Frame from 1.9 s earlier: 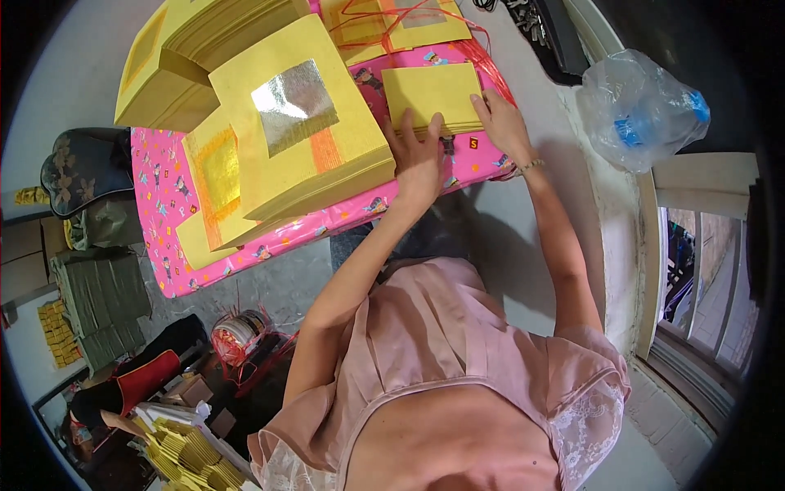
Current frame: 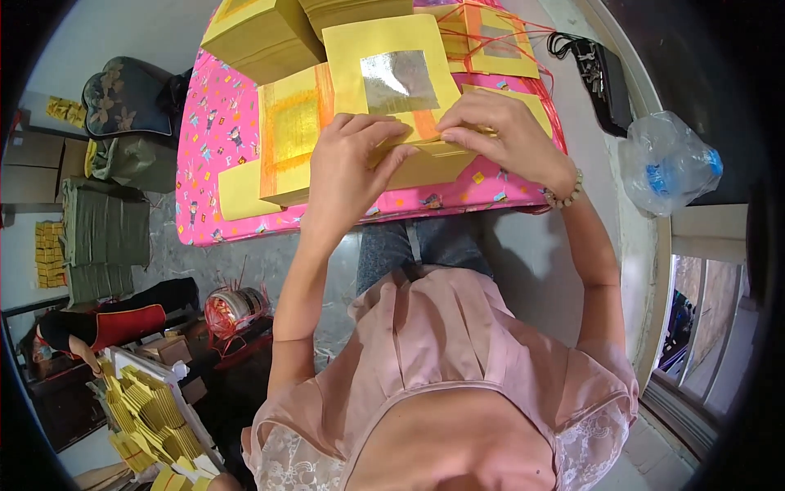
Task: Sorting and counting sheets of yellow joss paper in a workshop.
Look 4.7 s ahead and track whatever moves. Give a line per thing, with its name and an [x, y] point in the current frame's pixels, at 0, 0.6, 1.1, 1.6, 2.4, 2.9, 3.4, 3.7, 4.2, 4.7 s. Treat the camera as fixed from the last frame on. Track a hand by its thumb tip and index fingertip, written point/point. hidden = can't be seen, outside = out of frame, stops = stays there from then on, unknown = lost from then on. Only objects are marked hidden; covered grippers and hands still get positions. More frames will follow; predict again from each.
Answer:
left hand: [409, 152]/[399, 131] [391, 132]/[384, 114] [376, 111]/[385, 95] [374, 120]/[395, 99] [375, 62]/[359, 65] [370, 69]/[335, 39] [365, 76]/[360, 65] [366, 74]/[361, 64] [365, 70]/[354, 51] [392, 83]/[383, 64]
right hand: [449, 139]/[450, 128] [448, 105]/[451, 100] [455, 100]/[444, 81] [439, 120]/[406, 103] [431, 59]/[434, 62] [430, 68]/[440, 71] [432, 73]/[432, 71] [432, 69]/[431, 70] [434, 72]/[436, 72] [430, 65]/[434, 65]

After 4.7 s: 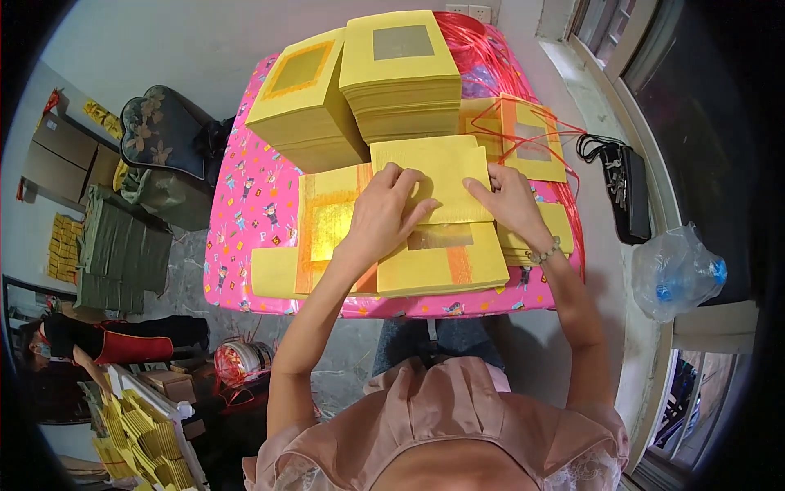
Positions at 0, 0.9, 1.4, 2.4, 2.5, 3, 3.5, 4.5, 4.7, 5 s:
bundle of yellow joss paper with silver foil: [439, 182] [435, 211] [439, 211] [451, 222] [455, 220] [466, 223] [488, 194] [564, 266] [565, 262] [559, 256]
left hand: [430, 202]/[423, 181] [433, 205]/[440, 183] [407, 210]/[421, 187] [417, 223]/[417, 197] [418, 224]/[420, 198] [417, 218]/[422, 190] [433, 180]/[442, 171] [518, 292]/[530, 250] [515, 282]/[531, 244] [515, 269]/[526, 238]
right hand: [466, 182]/[469, 178] [446, 211]/[465, 209] [451, 219]/[465, 217] [453, 216]/[458, 200] [452, 216]/[461, 205] [456, 212]/[470, 205] [516, 167]/[518, 148] [553, 222]/[549, 219] [555, 224]/[551, 222] [554, 224]/[552, 225]

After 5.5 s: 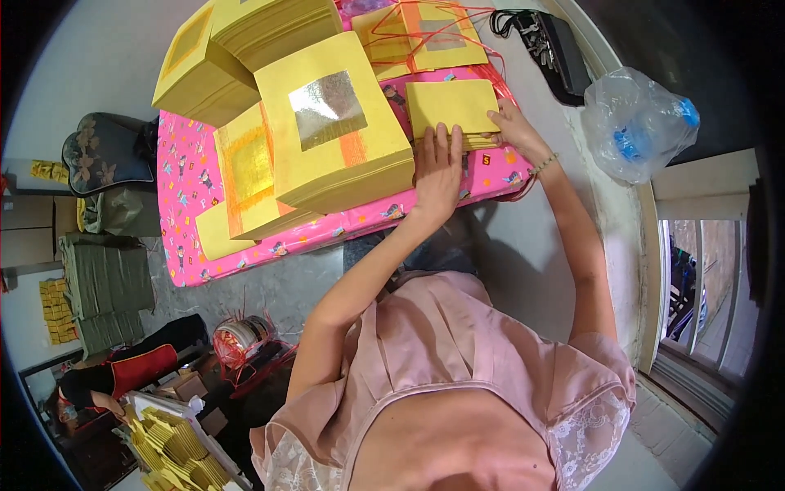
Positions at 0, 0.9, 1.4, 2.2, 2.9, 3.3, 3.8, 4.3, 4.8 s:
bundle of yellow joss paper with silver foil: [453, 107] [471, 94] stops
bundle of yellow joss paper with silver foil: [329, 110] [329, 110] [329, 110] [329, 110] [324, 106] [325, 107] [325, 106] [323, 102] [321, 93]
left hand: [451, 164]/[453, 128] [453, 169]/[454, 133] [458, 176]/[456, 129] [356, 186]/[346, 165] [343, 160]/[336, 155] [343, 158]/[334, 154] [341, 154]/[333, 151] [320, 142]/[315, 120] [321, 149]/[327, 102]
right hand: [485, 110]/[484, 110] [470, 129]/[470, 97] [472, 120]/[472, 92] [390, 153]/[385, 138] [380, 145]/[388, 137] unknown

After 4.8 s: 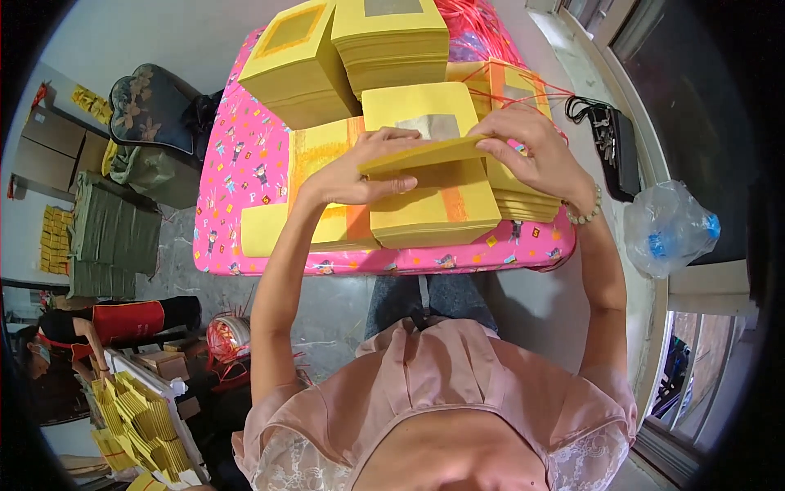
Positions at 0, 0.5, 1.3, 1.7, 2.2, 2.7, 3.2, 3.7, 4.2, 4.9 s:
bundle of yellow joss paper with silver foil: [423, 135] [428, 148] [423, 125] [422, 98] [440, 98] [463, 117] [476, 128] [477, 132] [503, 152] [520, 163]
left hand: [415, 190]/[427, 146] [415, 175]/[413, 154] [399, 135]/[394, 130] [396, 127]/[392, 126] [433, 137]/[429, 131] [414, 99]/[418, 73] [469, 131]/[454, 90] [465, 138]/[447, 105] [501, 157]/[483, 126] [507, 167]/[499, 138]
right hand: [484, 144]/[478, 136] [469, 186]/[452, 135] [461, 130]/[453, 125] [475, 112]/[486, 94] [458, 112]/[445, 102] [479, 148]/[481, 105] [494, 149]/[496, 96] [522, 161]/[511, 127] [563, 166]/[542, 139] [575, 177]/[551, 145]

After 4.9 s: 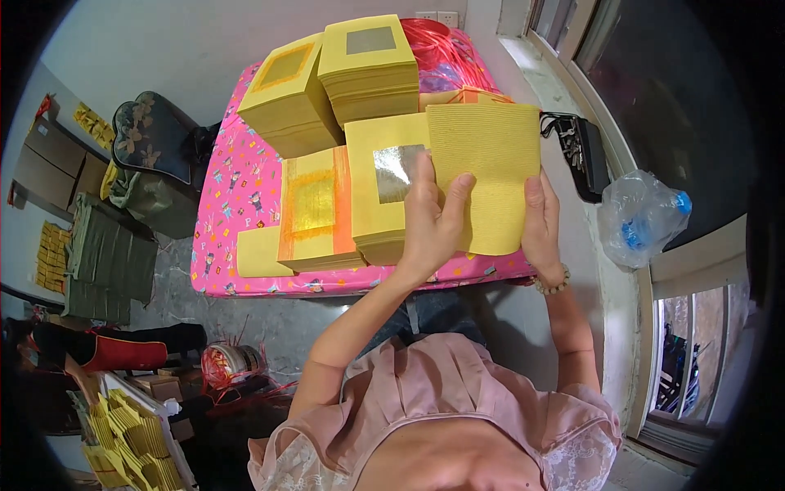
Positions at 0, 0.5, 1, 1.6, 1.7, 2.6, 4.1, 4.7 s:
bundle of yellow joss paper with silver foil: [485, 174] [502, 182] [538, 194] [556, 219] [555, 219] [562, 235] [561, 216] [504, 186]
left hand: [467, 174]/[459, 151] [485, 191]/[473, 172] [500, 202]/[491, 182] [518, 200]/[512, 172] [518, 199]/[511, 174] [514, 229]/[507, 207] [490, 222]/[509, 233] [486, 254]/[493, 218]
right hand: [531, 177]/[509, 153] [541, 186]/[524, 161] [554, 191]/[536, 171] [560, 164]/[546, 161] [560, 166]/[546, 164] [535, 261]/[525, 262] [578, 232]/[567, 222] [521, 196]/[522, 198]

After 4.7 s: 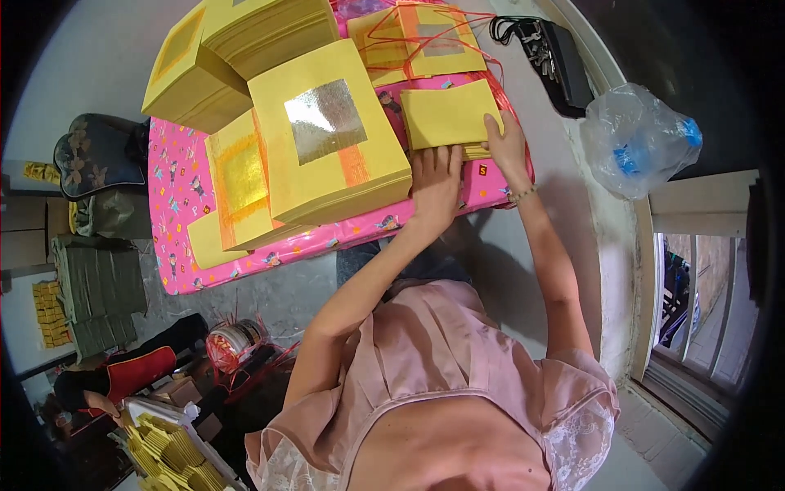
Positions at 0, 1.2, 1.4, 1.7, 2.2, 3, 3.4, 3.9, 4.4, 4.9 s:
bundle of yellow joss paper with silver foil: [326, 125] [326, 125] [326, 125] [326, 125] [326, 125] [318, 119] [318, 119] [318, 119] [316, 114] [318, 107]
left hand: [454, 185]/[454, 144] [458, 176]/[447, 135] [457, 180]/[448, 135] [458, 182]/[450, 135] [458, 172]/[452, 124] [341, 183]/[331, 171] [340, 180]/[331, 173] [338, 177]/[329, 173] [345, 180]/[323, 156] [293, 214]/[317, 126]
right hand: [485, 114]/[487, 116] [483, 118]/[496, 110] [482, 121]/[489, 99] [481, 124]/[483, 102] [488, 99]/[482, 85] [382, 166]/[381, 155] [380, 162]/[380, 155] [376, 163]/[377, 152] [369, 144]/[375, 133] [386, 92]/[389, 85]

